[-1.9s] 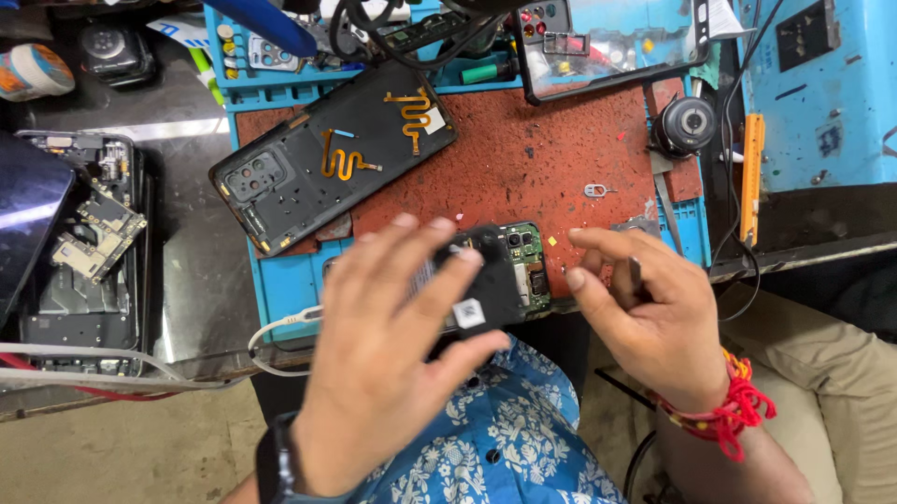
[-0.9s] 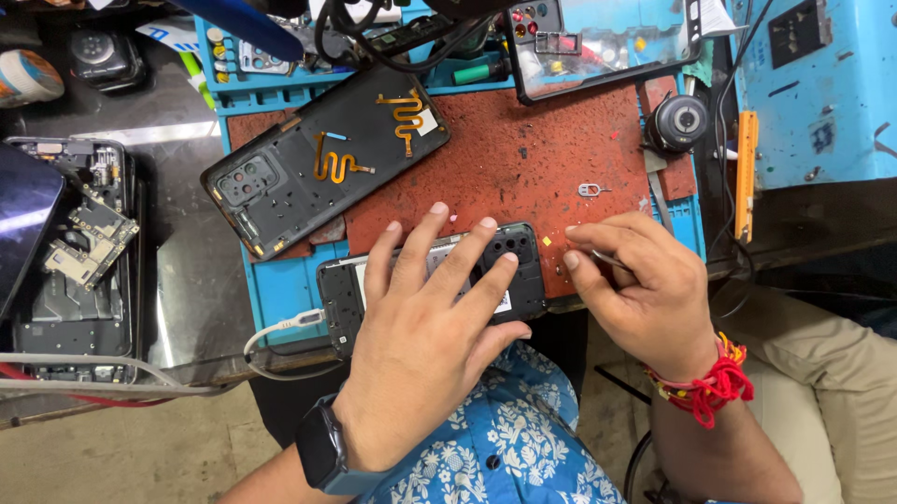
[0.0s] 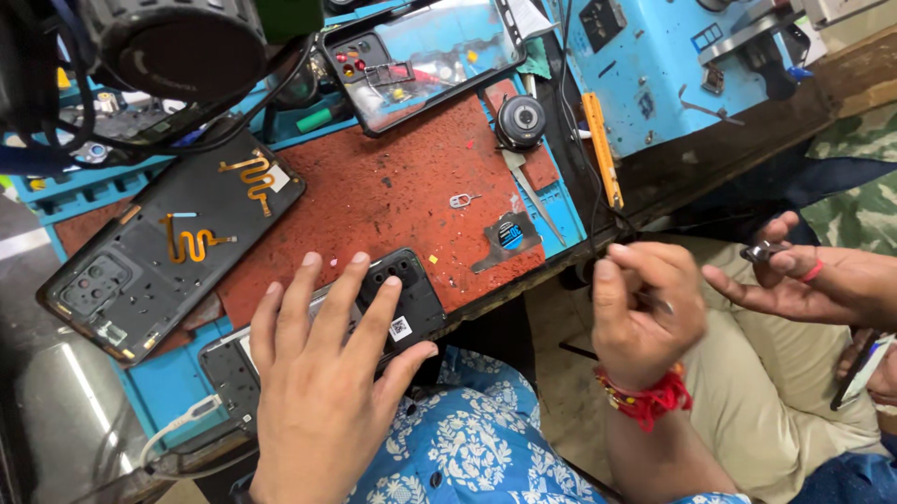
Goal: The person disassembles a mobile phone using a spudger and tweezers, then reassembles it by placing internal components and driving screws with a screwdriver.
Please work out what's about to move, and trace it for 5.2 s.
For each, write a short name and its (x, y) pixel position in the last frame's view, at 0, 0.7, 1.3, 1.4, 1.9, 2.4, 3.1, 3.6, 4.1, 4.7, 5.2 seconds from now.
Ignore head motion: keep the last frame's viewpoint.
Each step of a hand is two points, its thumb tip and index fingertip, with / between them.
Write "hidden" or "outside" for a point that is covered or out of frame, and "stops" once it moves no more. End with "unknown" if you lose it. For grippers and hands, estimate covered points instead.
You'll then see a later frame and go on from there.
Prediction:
silver tweezers: (656, 301) (728, 281) (803, 261) (805, 265) (816, 286) (767, 264) (634, 212) (614, 220) (615, 220) (531, 343) (465, 355)
small shiny dark earbud: (761, 252) (761, 252) (765, 218) (797, 219) (775, 245) (677, 219) (577, 193) (562, 201) hidden hidden hidden
right hand: (612, 263)/(625, 255) (758, 275)/(784, 244) (777, 230)/(782, 218) (797, 226)/(791, 207) (800, 255)/(771, 251) (684, 238)/(692, 222) (592, 198)/(608, 179) (575, 202)/(586, 184) (575, 204)/(585, 187) (486, 308)/(486, 281) (443, 347)/(419, 309)

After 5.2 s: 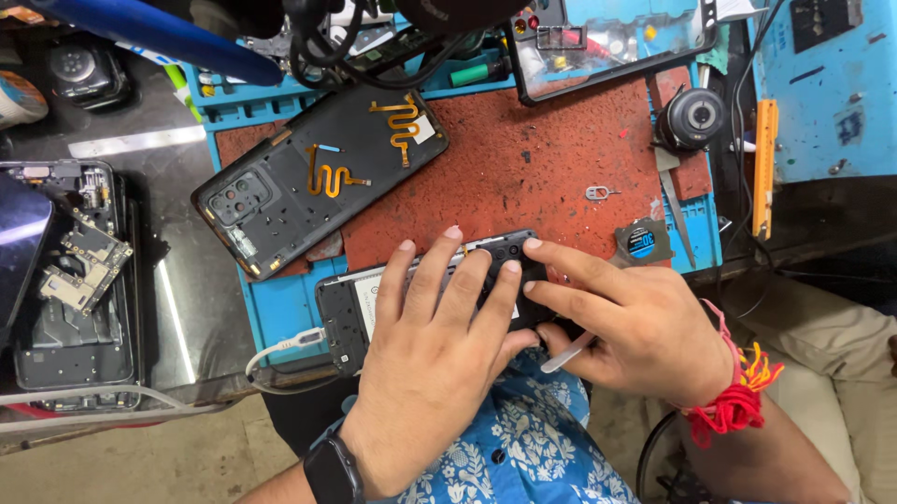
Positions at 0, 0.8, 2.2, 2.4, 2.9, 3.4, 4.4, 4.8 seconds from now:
silver tweezers: (572, 350) (564, 352) (577, 381) (567, 386) (558, 385) (581, 387) (573, 364) (586, 339)
left hand: (530, 343)/(511, 269) (526, 337)/(508, 266) (509, 338)/(528, 272) (490, 338)/(528, 272) (495, 342)/(527, 270) (495, 333)/(530, 267) (504, 343)/(513, 263) (509, 346)/(510, 268)
right hand: (546, 334)/(537, 290) (539, 321)/(531, 288) (551, 325)/(547, 314) (565, 336)/(538, 319) (550, 341)/(531, 317) (558, 328)/(557, 313) (540, 319)/(542, 298) (554, 293)/(543, 269)

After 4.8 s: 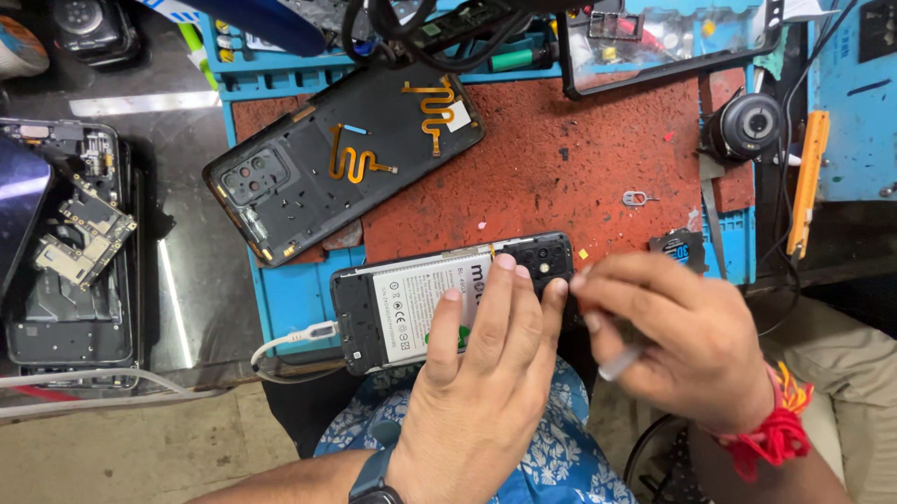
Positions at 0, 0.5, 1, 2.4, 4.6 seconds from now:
silver tweezers: (622, 361) (565, 300) (539, 286) (606, 285) (624, 173)
left hand: (536, 360)/(545, 277) (541, 360)/(543, 288) (522, 335)/(535, 279) (549, 345)/(558, 270) (533, 355)/(561, 280)
right hand: (589, 307)/(582, 282) (563, 293)/(553, 245) (564, 283)/(568, 229) (600, 251)/(592, 221) unknown

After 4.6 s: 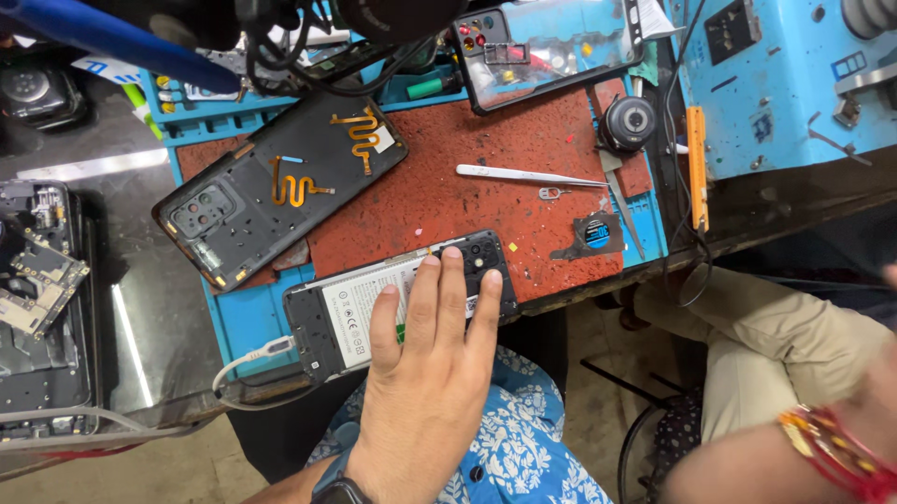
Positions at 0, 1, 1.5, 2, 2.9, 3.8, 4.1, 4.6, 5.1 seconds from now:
left hand: (471, 346)/(484, 274) (472, 346)/(485, 277) (476, 346)/(486, 275) (466, 347)/(487, 276) (462, 344)/(484, 274) (453, 338)/(483, 269) (451, 353)/(472, 294) (474, 356)/(473, 298) (489, 347)/(483, 268)

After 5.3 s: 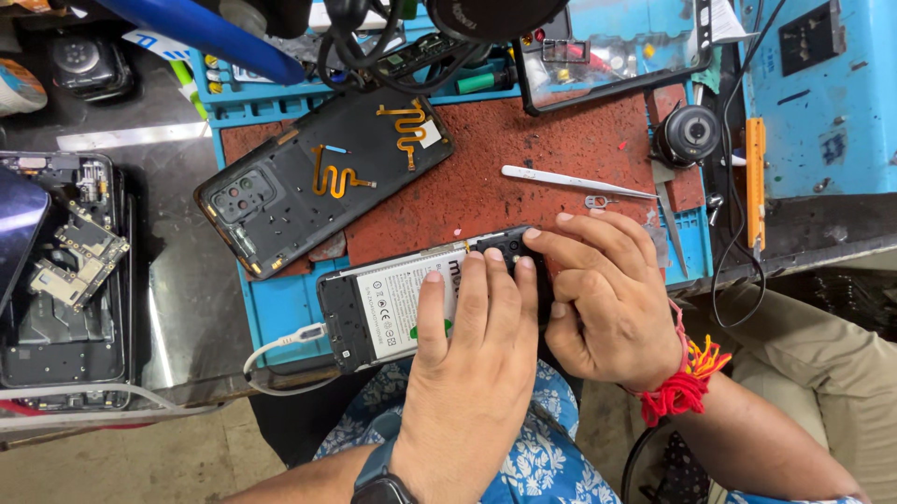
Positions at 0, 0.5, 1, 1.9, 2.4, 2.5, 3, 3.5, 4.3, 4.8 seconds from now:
black plastic motherboard cover with QR sticker: (516, 262) (503, 259) (505, 256) (519, 269) (531, 283) (518, 279) (484, 278) (484, 276) (492, 275) (493, 272)
small shiny dark earbud: (715, 204) (715, 204) (715, 204) (728, 207) (820, 236) (889, 252) outside outside outside outside
left hand: (520, 342)/(517, 259) (515, 332)/(512, 260) (517, 330)/(512, 258) (520, 347)/(518, 272) (530, 354)/(532, 281) (528, 356)/(525, 278) (502, 348)/(492, 273) (487, 334)/(485, 276) (497, 351)/(503, 272) (494, 356)/(505, 271)
right hand: (560, 289)/(563, 287) (549, 280)/(520, 233) (535, 270)/(510, 231) (719, 220)/(745, 183) (806, 242)/(837, 233) (879, 261)/outside outside outside outside outside

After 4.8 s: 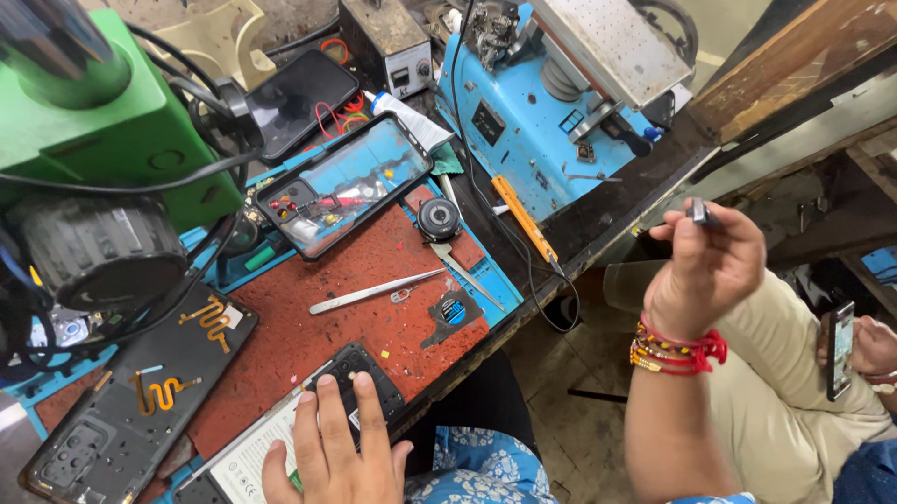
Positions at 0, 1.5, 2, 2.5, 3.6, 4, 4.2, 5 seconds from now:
black plastic motherboard cover with QR sticker: (359, 384) (351, 393) (337, 391) stops
left hand: (402, 453)/(364, 378) (379, 448)/(346, 391) (374, 450)/(339, 393) (368, 448)/(336, 392) (364, 464)/(338, 393) (359, 463)/(339, 391) stops
right hand: (690, 218)/(714, 210) (484, 342)/(474, 332) (368, 387)/(338, 367) (380, 380)/(349, 374) (402, 414)/(384, 417) (389, 406)/(386, 413) (391, 409)/(385, 414) (392, 415)/(374, 416)

